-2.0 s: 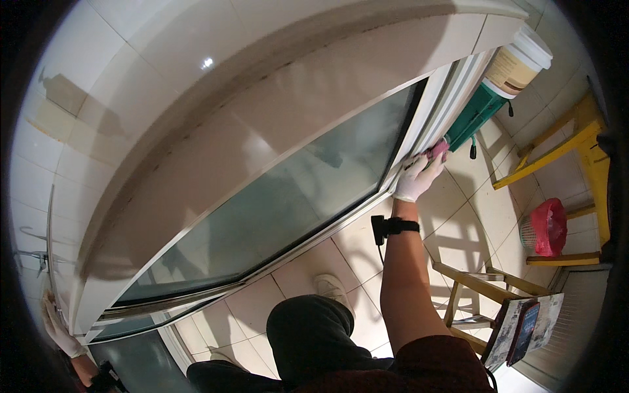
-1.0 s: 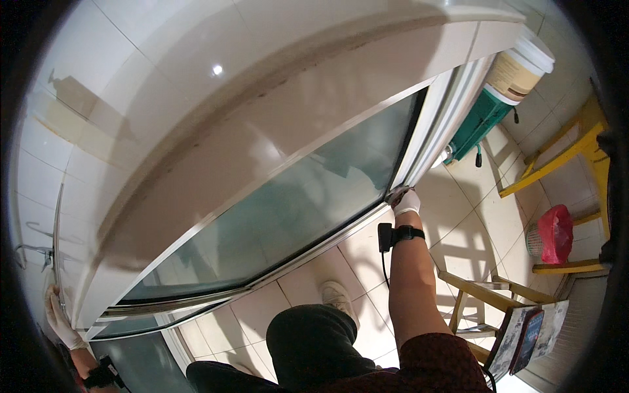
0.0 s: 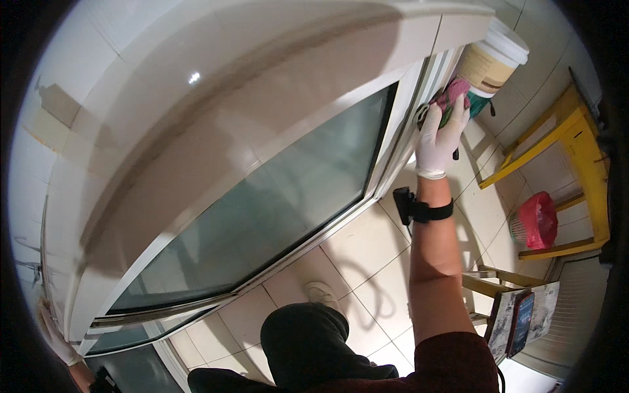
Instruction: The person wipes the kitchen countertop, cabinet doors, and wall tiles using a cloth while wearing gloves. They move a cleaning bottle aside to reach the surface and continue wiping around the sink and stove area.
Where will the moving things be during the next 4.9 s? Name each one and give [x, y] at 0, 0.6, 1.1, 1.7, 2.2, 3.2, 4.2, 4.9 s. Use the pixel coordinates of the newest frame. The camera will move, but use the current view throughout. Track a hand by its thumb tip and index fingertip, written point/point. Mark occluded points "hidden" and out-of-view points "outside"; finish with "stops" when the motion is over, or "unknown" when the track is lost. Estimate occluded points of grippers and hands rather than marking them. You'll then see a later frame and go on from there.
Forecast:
pink and green cloth: [447, 100] [373, 205] [387, 183] outside [244, 53] [82, 304] [90, 281] [345, 3]
right hand: [430, 109]/[456, 94] [379, 196]/[374, 194] [392, 173]/[391, 169] outside [237, 35]/[239, 38] [84, 323]/[78, 307] [92, 302]/[85, 283] [334, 19]/[341, 2]

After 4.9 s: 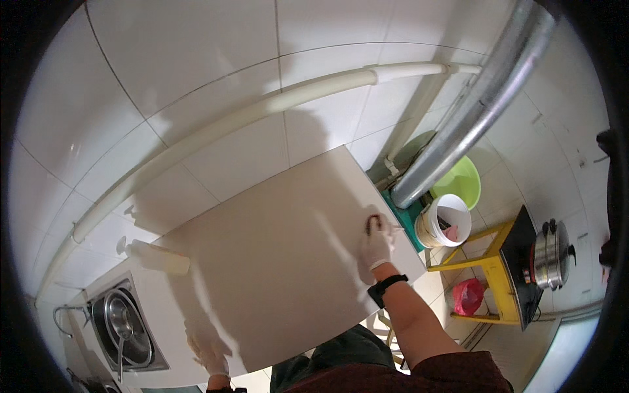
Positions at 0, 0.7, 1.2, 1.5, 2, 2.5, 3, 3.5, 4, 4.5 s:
pink and green cloth: [374, 224] [297, 233] [296, 185] [209, 277] [279, 182] [319, 177] [248, 327] [385, 198] [256, 324] [230, 255]
left hand: [211, 342]/[192, 334] [219, 338]/[197, 332] [226, 337]/[202, 333] [225, 337]/[201, 331] [220, 341]/[198, 333] [224, 339]/[200, 333] [220, 336]/[199, 331] [224, 336]/[200, 331] [222, 335]/[200, 330] [229, 331]/[206, 328]
right hand: [365, 237]/[372, 220] [297, 247]/[293, 240] [292, 201]/[294, 181] [221, 293]/[209, 278] [280, 193]/[279, 184] [317, 190]/[318, 175] [258, 334]/[240, 330] [383, 208]/[382, 193] [269, 329]/[259, 323] [241, 271]/[230, 259]

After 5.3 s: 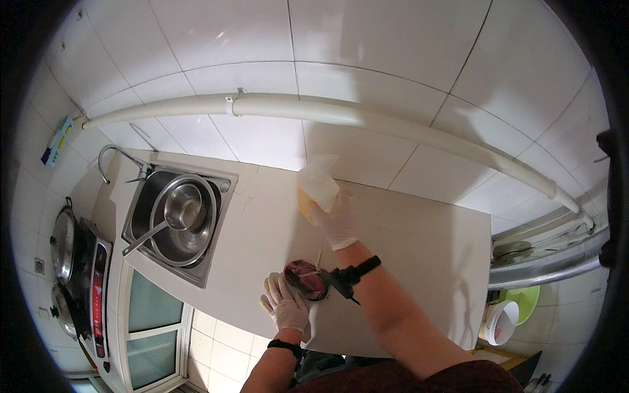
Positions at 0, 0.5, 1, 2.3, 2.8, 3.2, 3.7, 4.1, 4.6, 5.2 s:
pink and green cloth: [306, 279] [306, 279] [303, 278] [261, 325] [302, 251] [310, 200] [254, 293] [275, 180] [287, 296] [348, 243]
clear pump bottle with yellow label: [317, 192] [460, 230] [479, 233] stops
left hand: [298, 296]/[278, 278] [295, 296]/[274, 278] [291, 295]/[269, 275] [272, 348]/[281, 336] [300, 268]/[311, 257] [315, 214]/[315, 197] [260, 306]/[263, 283] [284, 186]/[278, 172] [292, 310]/[295, 293] [355, 260]/[354, 245]
right hand: [309, 205]/[327, 184] [459, 238]/[473, 226] [429, 282]/[443, 269] [417, 287]/[431, 272] stops

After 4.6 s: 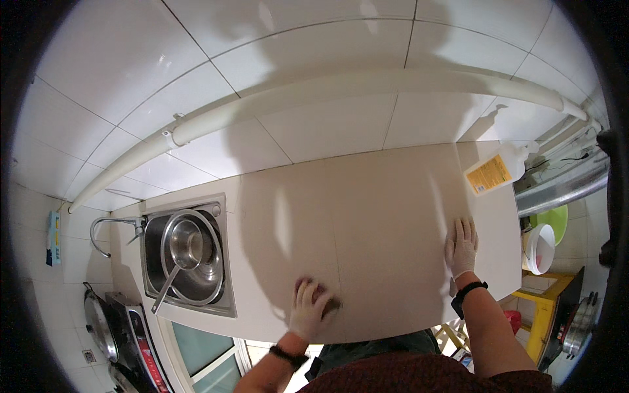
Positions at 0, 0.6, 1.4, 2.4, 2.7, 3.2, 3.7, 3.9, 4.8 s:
pink and green cloth: [317, 298] [360, 222] [271, 226] [340, 258] [425, 256] [355, 209] [472, 257] [384, 284] [418, 290]
left hand: [327, 307]/[325, 291] [375, 235]/[368, 221] [290, 227]/[281, 221] [342, 271]/[335, 257] [425, 275]/[430, 261] [373, 217]/[365, 204] [473, 280]/[476, 263] [398, 295]/[396, 281] [418, 308]/[425, 291]
right hand: [450, 239]/[458, 220] [447, 243]/[456, 223] [446, 242]/[454, 223] [445, 242]/[453, 222] [446, 241]/[453, 223] [441, 245]/[448, 224] [494, 253]/[499, 232] stops

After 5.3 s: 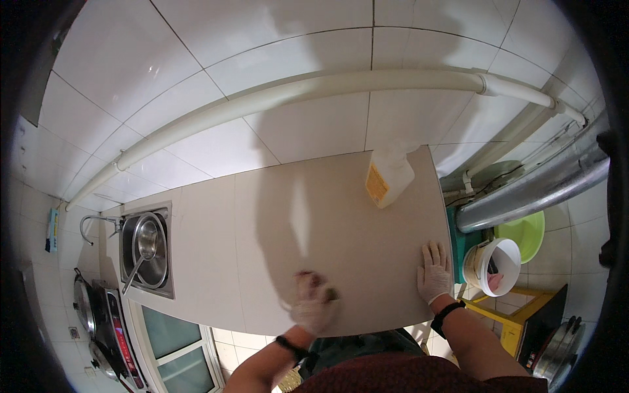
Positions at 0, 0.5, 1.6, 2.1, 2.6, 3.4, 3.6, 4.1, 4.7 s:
pink and green cloth: [316, 288] [316, 238] [249, 254] [256, 245] [266, 246] [208, 343] [207, 327] [291, 295] [304, 289]
left hand: [333, 303]/[327, 287] [320, 251]/[317, 238] [259, 264]/[257, 251] [270, 251]/[262, 241] [274, 255]/[270, 246] [206, 331]/[205, 333] [196, 314]/[206, 317] [279, 298]/[285, 265] [279, 304]/[284, 294]
right hand: [421, 269]/[426, 246] [422, 269]/[426, 246] [427, 267]/[431, 243] [428, 267]/[432, 242] [432, 267]/[436, 243] [430, 260]/[434, 241] [427, 260]/[432, 240] [324, 303]/[324, 280] [326, 286]/[324, 286]

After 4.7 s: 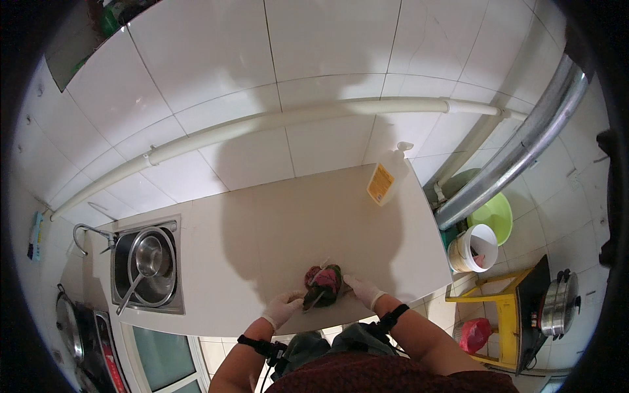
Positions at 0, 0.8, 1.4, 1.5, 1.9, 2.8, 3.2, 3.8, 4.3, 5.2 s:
pink and green cloth: [322, 285] [316, 280] [326, 277] [329, 274] [323, 267] [321, 263] [341, 274] [333, 280] [335, 281] [349, 277]
left hand: [303, 299]/[304, 294] [284, 288]/[280, 274] [314, 282]/[308, 263] [313, 285]/[308, 262] [316, 285]/[316, 250] [301, 278]/[308, 268] [291, 276]/[290, 269] [308, 288]/[296, 279] [313, 284]/[305, 280] [355, 282]/[356, 275]
right hand: [342, 279]/[338, 283] [356, 280]/[354, 278] [347, 269]/[345, 266] [349, 259]/[343, 260] [328, 252]/[317, 258] [336, 244]/[319, 248] [383, 265]/[377, 263] [358, 287]/[361, 272] [345, 297]/[348, 279] [373, 273]/[372, 261]

